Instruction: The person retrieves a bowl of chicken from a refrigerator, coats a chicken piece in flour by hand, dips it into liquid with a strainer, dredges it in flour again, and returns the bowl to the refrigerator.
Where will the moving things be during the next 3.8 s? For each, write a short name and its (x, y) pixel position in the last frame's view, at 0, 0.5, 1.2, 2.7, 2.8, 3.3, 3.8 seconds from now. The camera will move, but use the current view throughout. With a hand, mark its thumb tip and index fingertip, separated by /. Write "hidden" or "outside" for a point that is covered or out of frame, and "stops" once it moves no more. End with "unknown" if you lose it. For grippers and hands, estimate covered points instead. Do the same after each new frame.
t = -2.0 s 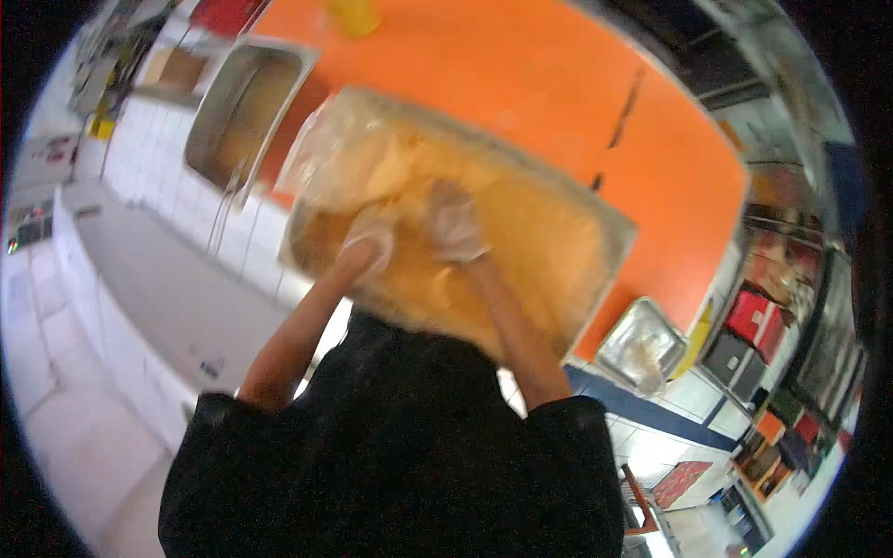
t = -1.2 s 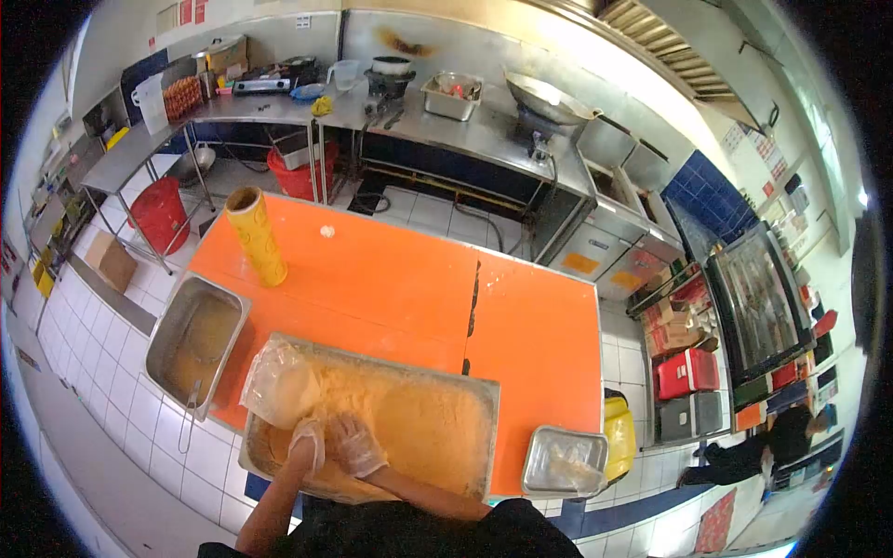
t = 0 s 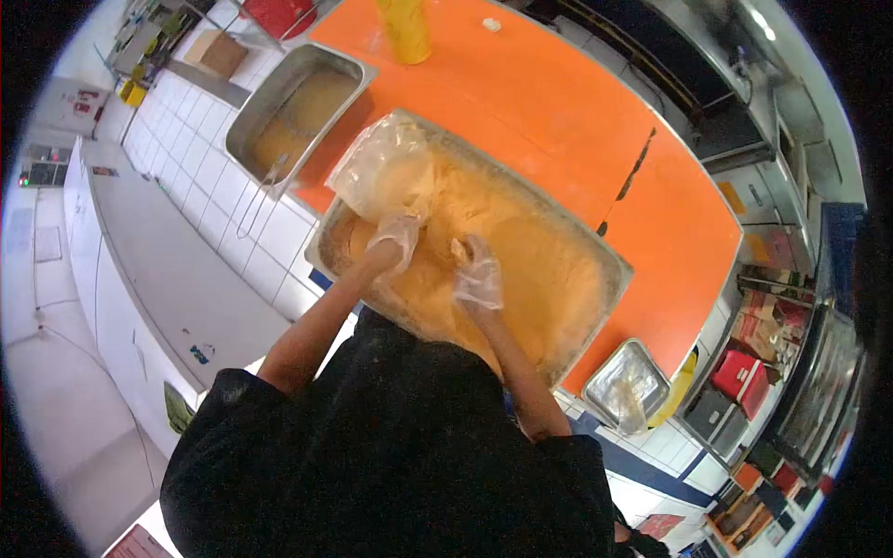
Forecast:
orange-coated chicken piece: (459, 251) (443, 227) (455, 236) hidden hidden (472, 242) (483, 218)
left hand: (415, 234)/(415, 221) (412, 233)/(414, 229) (438, 253)/(445, 232) (468, 231)/(473, 212) (475, 234)/(484, 210) (450, 246)/(458, 233) (438, 272)/(439, 256)
right hand: (453, 257)/(469, 233) (462, 258)/(464, 232) (465, 267)/(469, 239) (501, 262)/(506, 238) (498, 263)/(503, 237) (486, 249)/(490, 243) (477, 271)/(481, 273)

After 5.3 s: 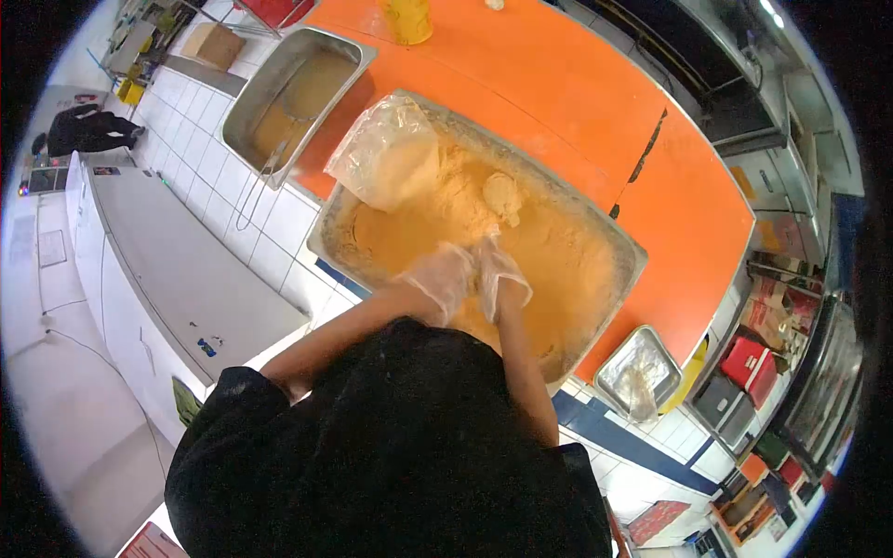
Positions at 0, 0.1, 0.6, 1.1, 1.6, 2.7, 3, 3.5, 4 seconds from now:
large steel pan of orange flour: (477, 237) (477, 237) (477, 237) (477, 237) (472, 238) (621, 101) (630, 99) stops
left hand: (457, 284)/(463, 266) (456, 289)/(465, 272) (471, 323)/(480, 305) (507, 314)/(510, 307) (375, 302)/(377, 297) (547, 86)/(550, 101) (376, 274)/(395, 273) (437, 266)/(436, 265) (431, 180)/(423, 176)
right hand: (491, 246)/(482, 247) (484, 250)/(480, 258) (529, 285)/(533, 279) (493, 357)/(500, 337) (468, 375)/(478, 364) (637, 194)/(651, 178) (538, 285)/(548, 281) (450, 344)/(447, 335) (453, 317)/(453, 309)

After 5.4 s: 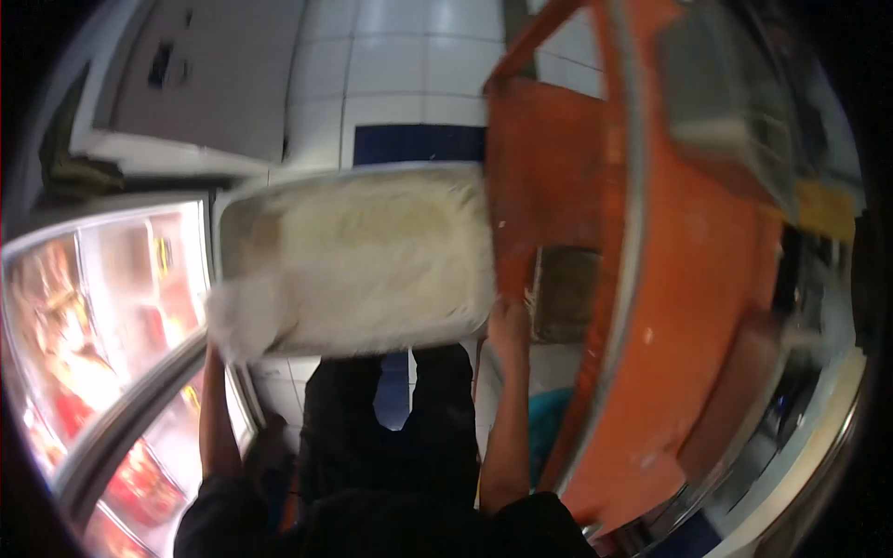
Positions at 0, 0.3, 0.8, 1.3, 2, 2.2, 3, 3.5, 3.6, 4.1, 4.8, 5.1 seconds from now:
large steel pan of white flour: (357, 259) (402, 447) (671, 434) (672, 409) stops
left hand: (226, 292)/(238, 283) (151, 408)/(170, 394) (725, 319)/(710, 316) (755, 407)/(767, 389) unknown
right hand: (506, 289)/(505, 296) (605, 518)/(593, 518) (622, 555)/(610, 554) (712, 518)/(714, 511) unknown

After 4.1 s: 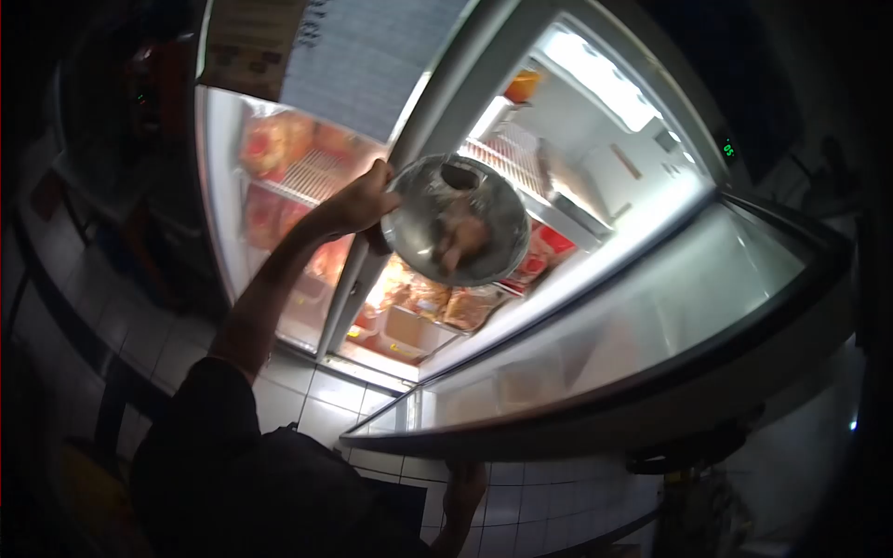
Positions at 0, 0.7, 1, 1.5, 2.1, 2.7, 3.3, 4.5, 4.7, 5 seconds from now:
glass refrigerator door: (614, 349) (463, 307) (463, 307) hidden hidden hidden hidden hidden hidden hidden
round steel bowl: (455, 220) (338, 399) outside hidden hidden hidden hidden hidden hidden hidden
raw chicken drumstick: (462, 234) (340, 407) outside hidden hidden hidden hidden hidden hidden hidden
small shallow steel tray: outside outside outside (115, 547) hidden outside stops
left hand: (395, 196)/(387, 182) (298, 361)/(312, 346) (364, 547)/(381, 551) unknown
right hand: (459, 453)/(461, 442) (434, 394)/(440, 390) outside unknown

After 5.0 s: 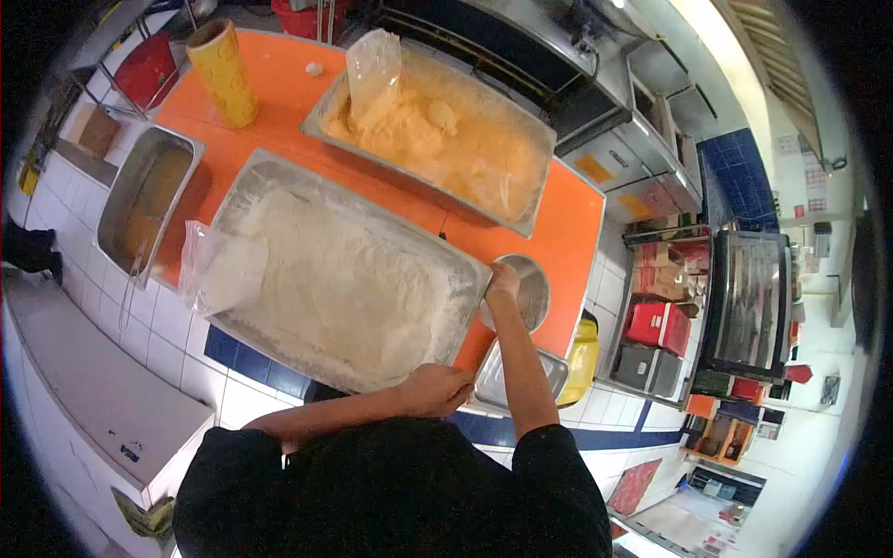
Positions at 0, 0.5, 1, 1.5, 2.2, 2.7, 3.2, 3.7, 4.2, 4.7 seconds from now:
raw chicken drumstick: hidden hidden hidden hidden (522, 301) (472, 543) (396, 265) (393, 291) stops
left hand: (465, 389)/(462, 383) (458, 382)/(455, 377) (457, 385)/(453, 379) (446, 388)/(440, 383) (443, 395)/(439, 389) (435, 392)/(428, 389) (403, 384)/(400, 381) (490, 403)/(490, 383) (527, 385)/(527, 379) (396, 318)/(387, 302)
right hand: (487, 267)/(487, 269) (486, 286)/(491, 280) (499, 288)/(502, 283) (499, 291)/(504, 286) (518, 302)/(525, 297) (496, 494)/(541, 473) (396, 288)/(405, 275) (543, 385)/(519, 372) (560, 421)/(540, 407) (492, 422)/(495, 410)

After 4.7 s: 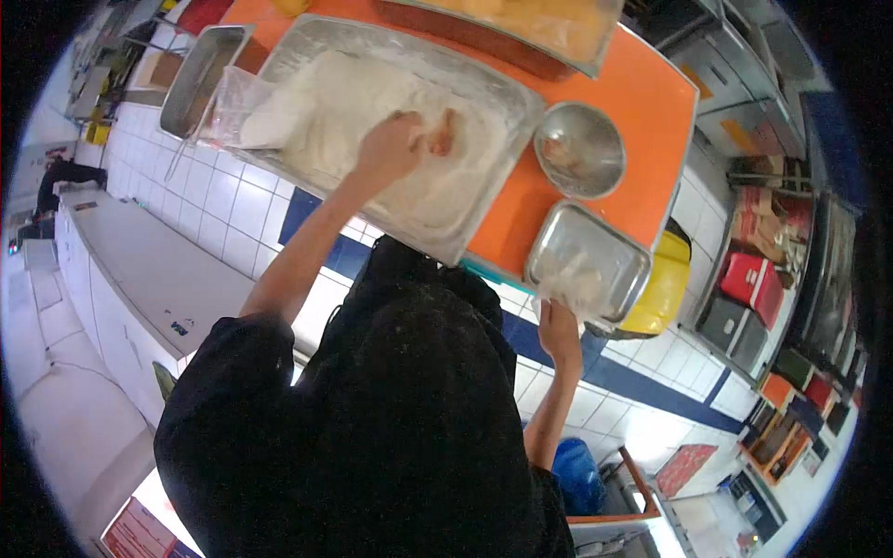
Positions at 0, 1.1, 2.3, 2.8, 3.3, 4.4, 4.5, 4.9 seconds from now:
left hand: (425, 136)/(417, 120) (339, 122)/(365, 129) (369, 155)/(376, 148) (349, 91)/(381, 95) (369, 87)/(386, 88) (361, 75)/(382, 65) (356, 67)/(377, 56) (405, 155)/(413, 145)
right hand: (543, 301)/(551, 289) (354, 144)/(366, 142) (331, 143)/(340, 132) (356, 131)/(364, 124) (321, 138)/(331, 134) (332, 148)/(340, 145) (327, 153)/(335, 150) (429, 190)/(437, 188)

